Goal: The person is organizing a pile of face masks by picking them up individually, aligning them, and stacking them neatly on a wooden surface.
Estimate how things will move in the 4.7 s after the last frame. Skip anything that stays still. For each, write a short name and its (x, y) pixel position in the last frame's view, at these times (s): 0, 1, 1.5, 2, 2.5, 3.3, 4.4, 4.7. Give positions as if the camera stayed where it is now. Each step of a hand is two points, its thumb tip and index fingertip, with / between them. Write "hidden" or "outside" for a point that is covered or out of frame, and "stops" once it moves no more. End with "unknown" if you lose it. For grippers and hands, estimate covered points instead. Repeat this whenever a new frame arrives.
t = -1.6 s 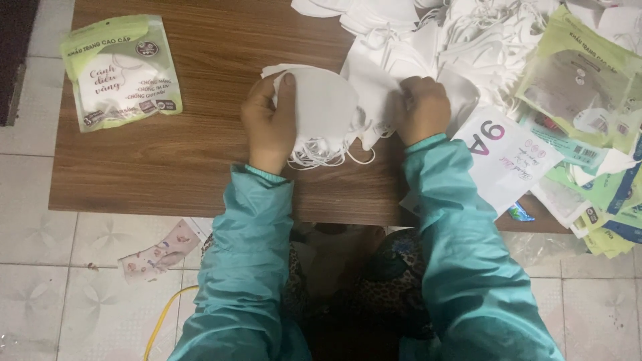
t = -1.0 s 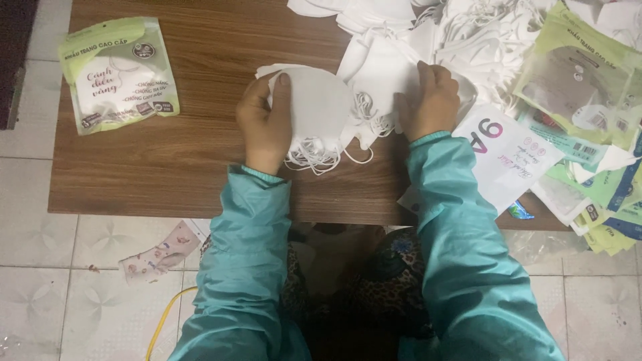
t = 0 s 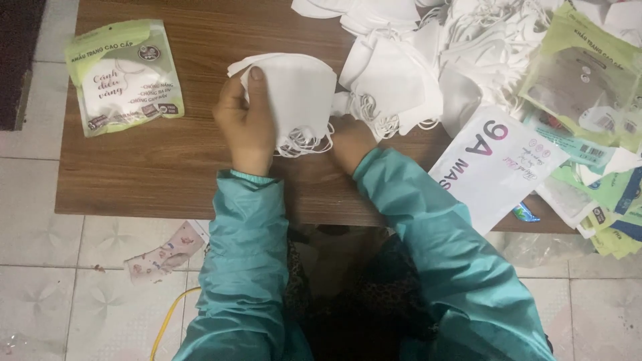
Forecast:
stack of white face masks: (292, 98) (315, 105) (334, 120) (325, 123) (340, 124) (343, 126) (333, 128) (334, 124)
white face mask: (401, 78) (401, 78) (404, 76) (364, 110) (345, 118) (347, 116) (335, 122) (336, 118)
left hand: (256, 74)/(264, 71) (284, 79)/(289, 73) (314, 93)/(319, 88) (311, 90)/(321, 91) (304, 84)/(325, 91) (306, 100)/(321, 92) (322, 102)/(317, 96) (318, 97)/(323, 98)
right hand: (322, 137)/(323, 127) (403, 101)/(428, 65) (424, 76)/(430, 70) (391, 91)/(393, 84) (367, 101)/(369, 98) (368, 96)/(368, 94) (406, 88)/(427, 55) (398, 91)/(424, 58)

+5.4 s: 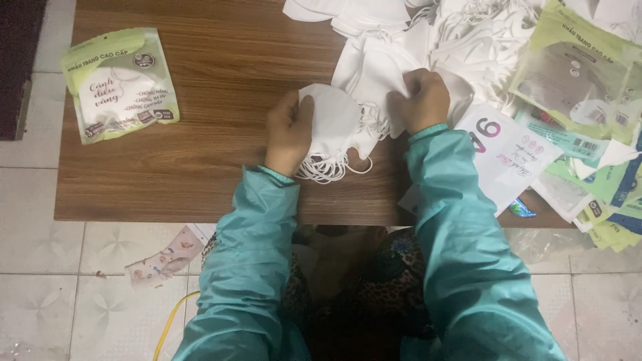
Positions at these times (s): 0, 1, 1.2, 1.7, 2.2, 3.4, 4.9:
stack of white face masks: (326, 128) (327, 140) (326, 140) (323, 142) (323, 142) (323, 128) (317, 115)
white face mask: (387, 80) (347, 120) (344, 120) (291, 90) (301, 96) hidden hidden
white face mask: hidden hidden hidden (384, 75) (384, 75) (339, 107) (317, 105)
left hand: (308, 103)/(315, 101) (314, 98)/(322, 94) (317, 100)/(323, 94) (256, 81)/(266, 71) (271, 89)/(281, 80) (301, 93)/(312, 89) (292, 94)/(295, 78)
right hand: (397, 95)/(407, 83) (365, 103)/(368, 98) (359, 105)/(361, 101) (379, 96)/(386, 84) (389, 105)/(407, 70) (365, 99)/(365, 95) (390, 104)/(411, 73)

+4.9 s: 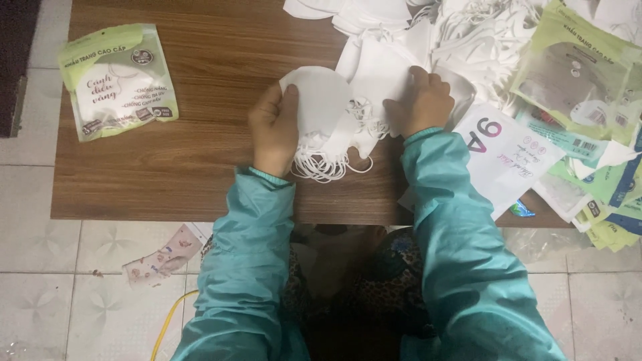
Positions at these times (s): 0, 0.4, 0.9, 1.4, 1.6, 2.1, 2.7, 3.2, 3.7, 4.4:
stack of white face masks: (317, 112) (316, 112) (305, 104) (329, 120) (329, 120) (332, 123) (329, 127) (333, 121) stops
white face mask: (317, 102) (316, 103) (301, 95) hidden hidden hidden hidden hidden hidden hidden
white face mask: (383, 76) (383, 77) (367, 82) (335, 114) (335, 114) (338, 117) (335, 123) (337, 119) (344, 113) (352, 112)
left hand: (292, 91)/(295, 75) (292, 92)/(295, 77) (275, 80)/(283, 71) (304, 95)/(313, 89) (307, 95)/(313, 92) (325, 94)/(318, 87) (325, 106)/(305, 79) (313, 110)/(300, 64) (312, 91)/(299, 60) (315, 101)/(320, 99)
right hand: (391, 102)/(412, 71) (402, 86)/(408, 65) (402, 89)/(403, 82) (367, 117)/(365, 116) (366, 119)/(364, 117) (362, 120)/(360, 117) (361, 125)/(360, 122) (354, 130)/(352, 86) (356, 111)/(360, 82) (374, 97)/(373, 88)

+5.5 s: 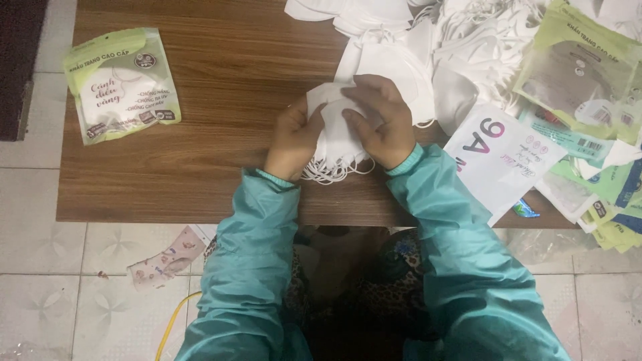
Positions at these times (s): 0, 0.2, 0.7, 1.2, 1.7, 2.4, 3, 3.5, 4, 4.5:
stack of white face masks: (335, 126) (336, 126) (336, 129) (333, 127) (321, 122) (319, 122) (314, 120) (317, 118) (292, 101) (292, 100)
white face mask: (339, 124) (340, 124) (344, 125) (335, 123) (325, 118) (323, 118) (316, 116) hidden hidden hidden
white face mask: hidden hidden hidden (387, 76) (387, 76) (385, 81) (374, 70) (329, 116) (298, 99) (295, 100)
left hand: (321, 106)/(330, 100) (320, 107)/(331, 101) (327, 109)/(340, 98) (321, 114)/(306, 65) (311, 113)/(318, 90) (312, 111)/(315, 94) (310, 100)/(310, 91) (309, 96)/(320, 104) (276, 82)/(289, 87) (276, 82)/(287, 87)
right hand: (346, 110)/(345, 92) (348, 108)/(351, 86) (353, 105)/(360, 98) (349, 113)/(345, 95) (396, 89)/(403, 76) (400, 88)/(419, 58) (407, 70)/(404, 66) (359, 107)/(355, 100) (333, 147)/(339, 106) (345, 122)/(348, 103)

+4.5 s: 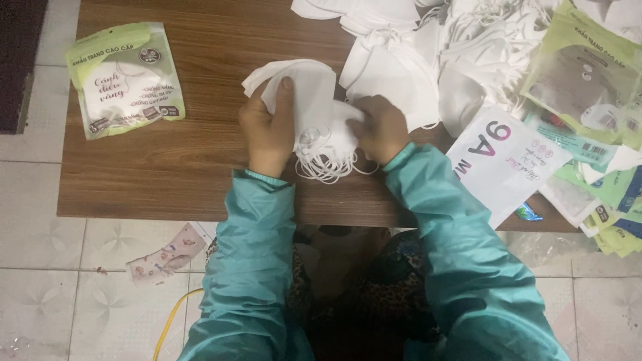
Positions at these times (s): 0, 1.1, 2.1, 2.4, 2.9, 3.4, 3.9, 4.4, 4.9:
stack of white face masks: (298, 98) (299, 99) (297, 98) (318, 112) (307, 109) (316, 115) (312, 113) (322, 118) (333, 124)
white face mask: (341, 122) (382, 96) (372, 86) (336, 111) (309, 103) (318, 109) (315, 108) hidden hidden
white face mask: hidden hidden hidden hidden (388, 78) (392, 81) (388, 70) (339, 116) (337, 120)
left hand: (283, 80)/(294, 84) (282, 80)/(293, 81) (286, 84)/(286, 76) (304, 86)/(317, 92) (298, 96)/(276, 60) (297, 97)/(301, 74) (294, 98)/(276, 54) (295, 93)/(285, 58) (322, 116)/(304, 59)
right hand: (350, 121)/(354, 101) (402, 96)/(416, 79) (399, 88)/(408, 76) (368, 108)/(373, 94) (390, 102)/(401, 79) (398, 107)/(418, 76) (402, 87)/(409, 74) (355, 128)/(356, 89) (350, 130)/(352, 92)

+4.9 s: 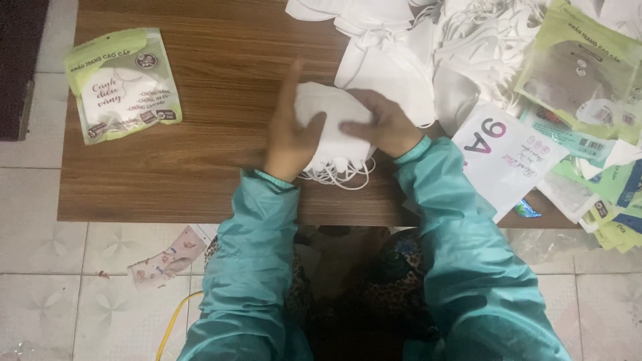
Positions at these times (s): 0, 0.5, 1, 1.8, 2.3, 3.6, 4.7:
stack of white face masks: (329, 126) (317, 123) stops
white face mask: (333, 122) (319, 119) (319, 119) (318, 118) hidden hidden hidden
white face mask: (387, 72) (387, 72) (387, 72) (380, 80) (332, 121) (321, 121) (320, 118)
left hand: (317, 118)/(298, 63) (303, 114)/(283, 64) (302, 115)/(283, 64) (301, 114)/(279, 64) (293, 106)/(275, 64) (300, 106)/(288, 66) (291, 104)/(289, 77)
right hand: (346, 131)/(347, 94) (392, 101)/(406, 72) (392, 103)/(404, 77) (400, 82)/(402, 76) (358, 112)/(357, 106) (395, 93)/(400, 73) (417, 77)/(422, 63)

